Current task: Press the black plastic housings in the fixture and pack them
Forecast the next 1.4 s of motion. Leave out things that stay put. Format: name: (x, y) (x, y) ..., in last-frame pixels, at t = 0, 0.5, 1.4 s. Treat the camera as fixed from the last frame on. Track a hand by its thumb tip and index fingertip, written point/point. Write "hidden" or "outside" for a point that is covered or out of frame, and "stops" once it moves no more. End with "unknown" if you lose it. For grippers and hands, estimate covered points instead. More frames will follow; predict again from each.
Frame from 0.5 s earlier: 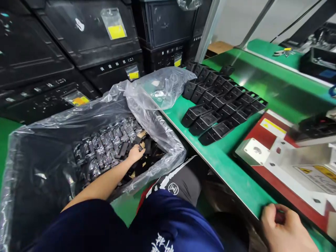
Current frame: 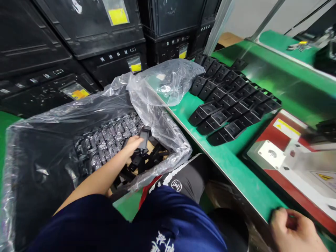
black plastic housing: (151, 146) (177, 157) (275, 224)
right hand: (278, 212)/(281, 217) (254, 211)/(245, 203) (303, 248)/(265, 215)

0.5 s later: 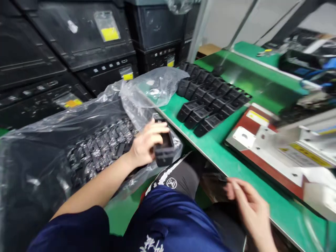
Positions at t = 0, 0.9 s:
black plastic housing: (163, 142) (240, 183)
left hand: (164, 146)/(160, 143) (219, 199)/(233, 180)
right hand: (232, 184)/(227, 181) (256, 192)/(234, 179)

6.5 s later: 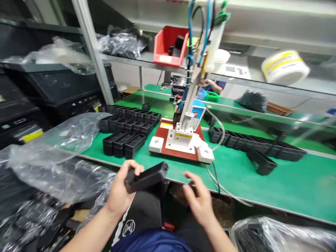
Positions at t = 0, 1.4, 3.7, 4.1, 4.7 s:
shallow black plastic shell: (147, 178) (192, 113) hidden (188, 115) (196, 117)
left hand: (127, 165)/(136, 172) (186, 107)/(187, 107) (55, 146)/(54, 150) (130, 132)/(124, 126) (196, 120)/(198, 113)
right hand: (183, 187)/(183, 175) (201, 114)/(199, 111) unknown

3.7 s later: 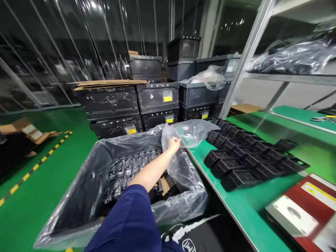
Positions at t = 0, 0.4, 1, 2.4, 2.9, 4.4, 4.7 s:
left hand: (183, 138)/(181, 139) (264, 176)/(258, 163) unknown

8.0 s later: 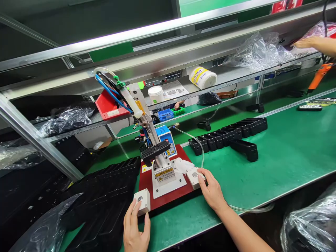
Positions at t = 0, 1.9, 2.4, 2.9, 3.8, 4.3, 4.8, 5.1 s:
black plastic housing cover: hidden hidden hidden (306, 236) (164, 215) (151, 147) stops
right hand: (200, 176)/(197, 171) outside outside outside (168, 220)/(171, 211) (157, 145)/(161, 145) (161, 137)/(157, 141) (163, 138)/(157, 139)

